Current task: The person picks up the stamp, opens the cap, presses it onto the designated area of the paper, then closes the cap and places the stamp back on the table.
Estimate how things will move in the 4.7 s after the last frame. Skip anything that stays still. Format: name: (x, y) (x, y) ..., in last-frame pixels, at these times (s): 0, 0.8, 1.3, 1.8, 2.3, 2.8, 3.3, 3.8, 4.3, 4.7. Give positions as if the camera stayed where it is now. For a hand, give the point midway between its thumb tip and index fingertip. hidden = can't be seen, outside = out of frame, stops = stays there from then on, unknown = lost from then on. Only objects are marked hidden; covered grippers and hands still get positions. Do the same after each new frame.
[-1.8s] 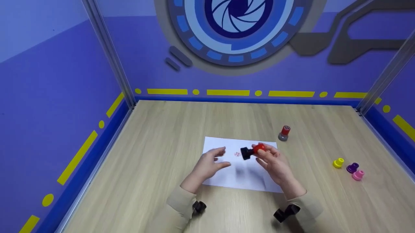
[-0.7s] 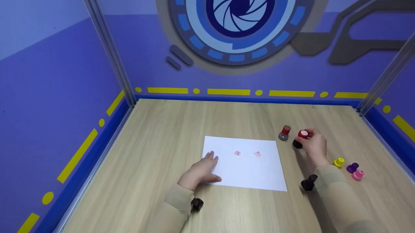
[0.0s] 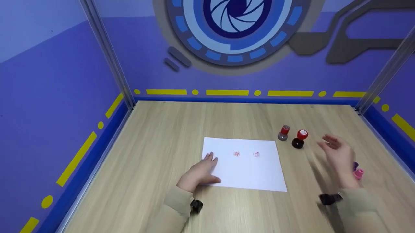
pink stamp: (359, 174) (356, 174) (361, 171) (354, 154) (320, 151) (289, 153) (267, 157) (248, 160) (243, 162) (246, 157)
right hand: (323, 140) (362, 171) (366, 169) (360, 153) (324, 150) (292, 152) (270, 155) (252, 160) (246, 162) (248, 158)

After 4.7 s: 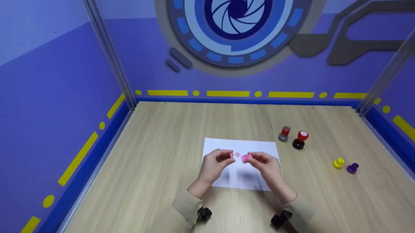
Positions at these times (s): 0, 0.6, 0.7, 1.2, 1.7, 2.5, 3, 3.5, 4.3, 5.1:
pink stamp: (246, 158) (240, 166) (240, 166) (240, 166) (240, 166) (240, 166) (252, 144) (245, 155) (241, 159) (263, 152)
left hand: (237, 158) (234, 155) (234, 156) (234, 156) (233, 155) (233, 155) (234, 155) (238, 158) (241, 162) (226, 163)
right hand: (249, 159) (241, 167) (241, 168) (242, 169) (241, 169) (242, 168) (252, 147) (248, 156) (243, 161) (266, 153)

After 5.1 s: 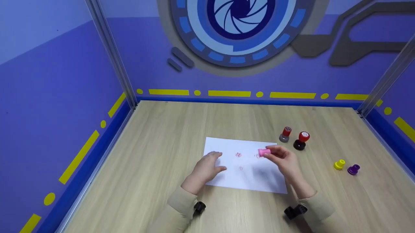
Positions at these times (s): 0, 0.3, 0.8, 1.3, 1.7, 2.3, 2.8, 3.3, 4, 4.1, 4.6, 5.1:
pink stamp: (264, 153) (282, 149) (302, 152) (304, 155) stops
purple stamp: (353, 170) (353, 170) (353, 170) (353, 170) (353, 170) (353, 170) (352, 170) (353, 169) (361, 159) (361, 157) (347, 150) (304, 152)
left hand: (226, 163) (223, 169) stops
right hand: (267, 153) (285, 150) (301, 154) (302, 157) (308, 153) (355, 154) (358, 166) (359, 169) (366, 159) (365, 157) (349, 149) (307, 150)

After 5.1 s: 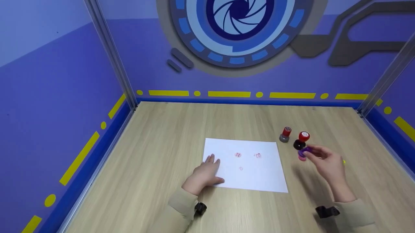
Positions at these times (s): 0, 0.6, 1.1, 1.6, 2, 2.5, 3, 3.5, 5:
purple stamp: (304, 151) (262, 162) (251, 164) (246, 164) (247, 165) (253, 158) (252, 165) stops
purple stamp cap: hidden hidden hidden hidden (242, 165) (233, 157) stops
right hand: (307, 150) (266, 161) (255, 163) (248, 165) (249, 165) (254, 159) (253, 167) stops

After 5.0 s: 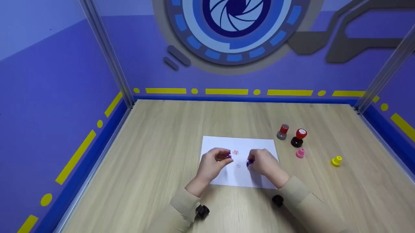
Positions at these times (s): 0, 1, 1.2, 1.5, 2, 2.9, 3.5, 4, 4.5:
purple stamp: (249, 162) (244, 157) (244, 159) (243, 160) (242, 160) (297, 135) (314, 149) (311, 155) (311, 156)
purple stamp cap: (230, 155) (235, 157) (237, 159) hidden hidden hidden hidden hidden hidden
left hand: (234, 158) (239, 159) (240, 160) (242, 162) (243, 163) (223, 167) (222, 172) unknown
right hand: (251, 165) (247, 159) (245, 161) (244, 162) (244, 162) (300, 137) (315, 149) (312, 155) (319, 149)

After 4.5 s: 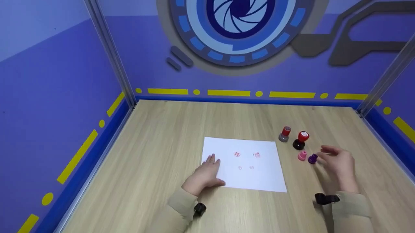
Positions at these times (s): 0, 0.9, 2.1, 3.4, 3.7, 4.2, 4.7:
yellow stamp: hidden (339, 164) (339, 145) (253, 159) (247, 163) (250, 162) (262, 159)
right hand: (322, 152) (341, 160) (341, 144) (255, 159) (250, 163) (253, 161) (263, 160)

